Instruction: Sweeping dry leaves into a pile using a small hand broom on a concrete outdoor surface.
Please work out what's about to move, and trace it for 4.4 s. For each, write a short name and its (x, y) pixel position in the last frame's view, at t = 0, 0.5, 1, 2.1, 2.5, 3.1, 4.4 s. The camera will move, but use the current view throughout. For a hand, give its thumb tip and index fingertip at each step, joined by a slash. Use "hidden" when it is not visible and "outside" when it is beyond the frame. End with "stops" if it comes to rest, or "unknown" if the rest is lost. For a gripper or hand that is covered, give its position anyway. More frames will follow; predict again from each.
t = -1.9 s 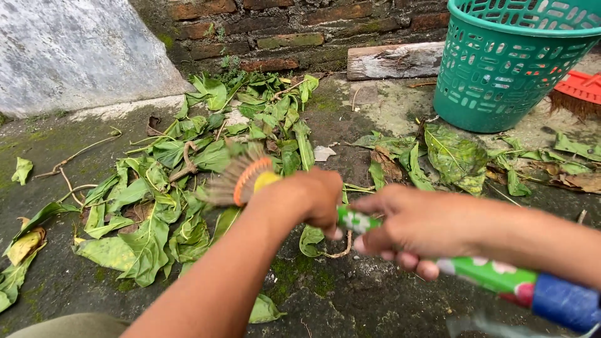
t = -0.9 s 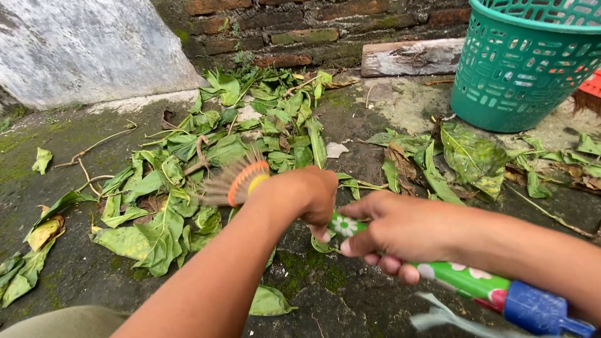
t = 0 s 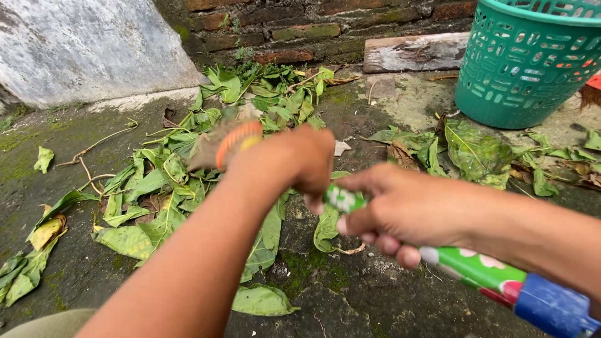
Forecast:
hand broom with green floral handle: (345, 200) (346, 203) (344, 198) (345, 202) (353, 168) (340, 192) (349, 194)
left hand: (314, 210)/(316, 171) (314, 214)/(316, 182) (313, 211)/(315, 186) (313, 211)/(321, 198) (326, 182)/(332, 161) (313, 205)/(320, 185) (323, 216)/(326, 200)
right hand: (337, 229)/(323, 206) (344, 235)/(326, 217) (344, 229)/(326, 213) (348, 230)/(330, 211) (349, 198)/(342, 172) (342, 227)/(323, 205) (353, 223)/(338, 203)

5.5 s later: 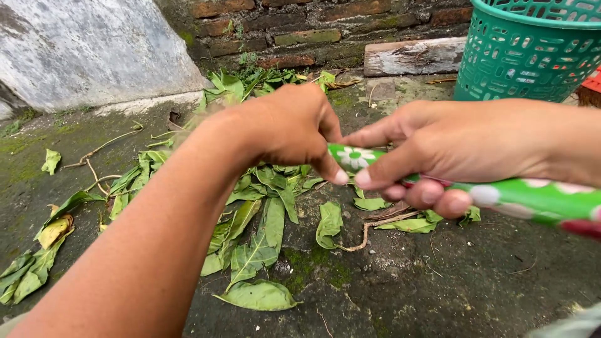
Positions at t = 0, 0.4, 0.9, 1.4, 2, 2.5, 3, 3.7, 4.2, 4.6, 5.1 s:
hand broom with green floral handle: (355, 158) (347, 177) (346, 170) (355, 174) (347, 169) (343, 168) (366, 155) (419, 207) (451, 224) (418, 167) (342, 164)
pile of green leaves: (178, 160) (182, 159) (183, 158) (197, 162) (179, 162) (169, 158) (192, 161) (231, 155) (246, 155) (236, 153) (190, 156)
left hand: (334, 189)/(331, 164) (320, 208)/(320, 190) (328, 196)/(326, 170) (340, 194)/(338, 164) (331, 195)/(321, 162) (322, 201)/(318, 168) (352, 183)/(348, 154) (398, 220)/(394, 187) (435, 249)/(419, 208) (402, 166)/(395, 137) (324, 163)/(318, 139)
right hand: (362, 189)/(340, 185) (364, 202)/(345, 195) (357, 201)/(341, 192) (355, 202)/(347, 191) (346, 205)/(332, 181) (346, 209)/(325, 180) (367, 187)/(353, 165) (425, 240)/(412, 220) (471, 243)/(441, 182) (460, 206)/(426, 150) (343, 201)/(327, 168)

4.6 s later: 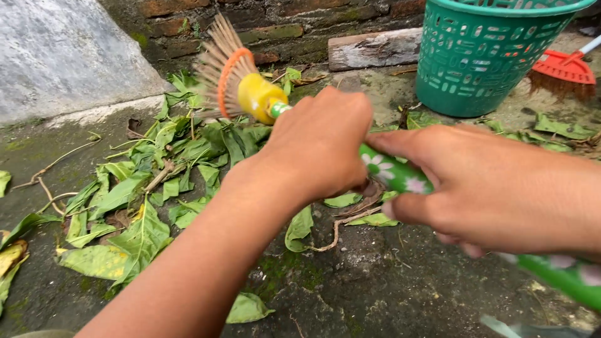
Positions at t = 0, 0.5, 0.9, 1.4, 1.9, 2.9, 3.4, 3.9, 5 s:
hand broom with green floral handle: (377, 167) (300, 169) (266, 161) (237, 190) (228, 191) (258, 148) (291, 150) (370, 122) (367, 209)
pile of green leaves: (188, 164) (135, 172) (99, 190) (127, 190) (124, 195) (123, 180) (137, 181) (175, 168) (208, 150)
left hand: (361, 167)/(353, 139) (283, 169)/(276, 144) (262, 183)/(260, 159) (237, 200)/(239, 187) (232, 199)/(222, 183) (253, 163)/(247, 150) (287, 157)/(281, 144) (351, 148)/(340, 131) (327, 154)/(323, 158)
right hand: (418, 206)/(386, 149) (300, 208)/(285, 174) (256, 195)/(263, 191) (227, 195)/(234, 211) (212, 199)/(230, 214) (248, 167)/(269, 179) (277, 165)/(307, 187) (386, 135)/(418, 168) (368, 244)/(374, 238)

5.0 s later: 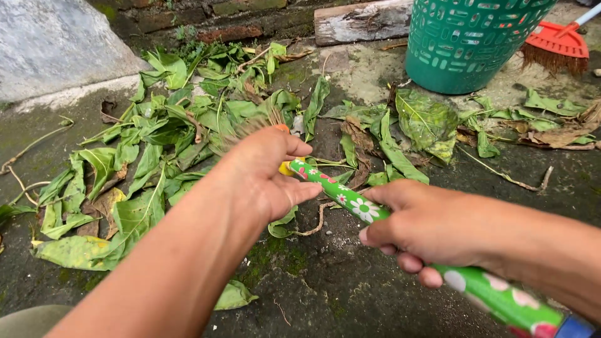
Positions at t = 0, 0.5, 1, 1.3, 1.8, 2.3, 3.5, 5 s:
hand broom with green floral handle: (352, 201) (348, 158) (334, 150) (321, 198) (300, 206) (283, 203) (335, 157) (344, 101)
pile of green leaves: (174, 146) (182, 148) (192, 139) (189, 154) (167, 158) (158, 163) (165, 168) (169, 161)
left hand: (308, 143)/(305, 147) (312, 136)/(306, 129) (314, 131)/(309, 111) (302, 169)/(297, 157) (286, 178)/(282, 171) (270, 177)/(266, 170) (324, 133)/(322, 133) (329, 114)/(345, 84)
right hand: (354, 238)/(360, 231) (349, 178)/(358, 182) (325, 176)/(321, 165) (321, 216)/(328, 226) (295, 221)/(306, 232) (279, 218)/(292, 226) (321, 173)/(333, 188) (355, 97)/(359, 109)

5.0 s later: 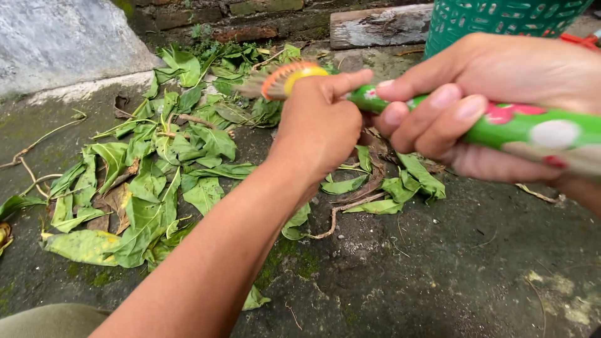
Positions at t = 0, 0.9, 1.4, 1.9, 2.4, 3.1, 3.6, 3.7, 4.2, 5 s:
hand broom with green floral handle: (369, 97) (374, 120) (373, 110) (368, 104) (358, 94) (338, 152) (335, 164) (334, 180) (329, 185) (339, 126)
pile of green leaves: (183, 150) (176, 152) (166, 159) (163, 157) (165, 153) (168, 155) (167, 154) (170, 153) (169, 150) (155, 155)
left hand: (351, 110)/(369, 80) (369, 138)/(367, 104) (375, 132)/(365, 89) (362, 129)/(351, 114) (338, 116)/(336, 101) (316, 158)/(313, 150) (316, 170)/(315, 156) (315, 182)/(316, 171) (314, 191)/(316, 164) (318, 134)/(313, 118)
right hand: (383, 93)/(387, 105) (382, 119)/(407, 138) (395, 114)/(413, 132) (376, 105)/(403, 129) (369, 103)/(388, 117) (332, 168)/(336, 175) (329, 180)/(330, 183) (326, 189)/(336, 197) (323, 201)/(323, 207) (328, 149)/(323, 145)

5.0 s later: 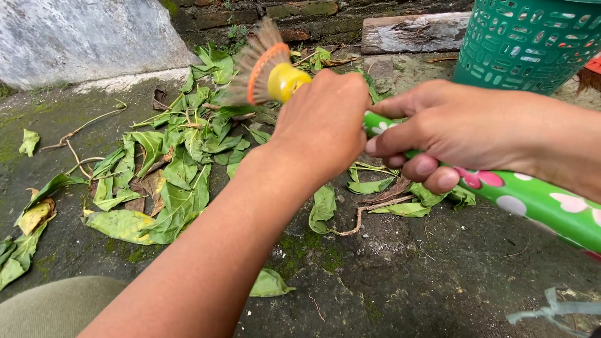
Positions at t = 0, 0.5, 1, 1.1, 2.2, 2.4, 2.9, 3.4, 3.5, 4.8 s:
hand broom with green floral handle: (377, 126) (376, 126) (379, 139) (373, 151) (347, 183) (372, 157) (419, 149) (456, 139) (463, 126) (484, 111)
pile of green leaves: (205, 141) (202, 141) (202, 140) (203, 142) (206, 145) (202, 141) (221, 141) (232, 144) stops
left hand: (356, 133)/(351, 117) (351, 130)/(350, 110) (353, 152)/(350, 127) (350, 157)/(345, 134) (338, 190)/(335, 165) (359, 180)/(347, 151) (401, 164)/(388, 144) (443, 165)/(425, 146) (443, 157)/(432, 135) (417, 160)/(416, 133)
right hand: (368, 146)/(360, 143) (373, 152)/(360, 142) (368, 163)/(364, 132) (362, 180)/(357, 148) (343, 204)/(341, 202) (381, 178)/(366, 174) (433, 168)/(420, 166) (476, 160)/(457, 160) (453, 153)/(445, 154) (516, 131)/(510, 137)

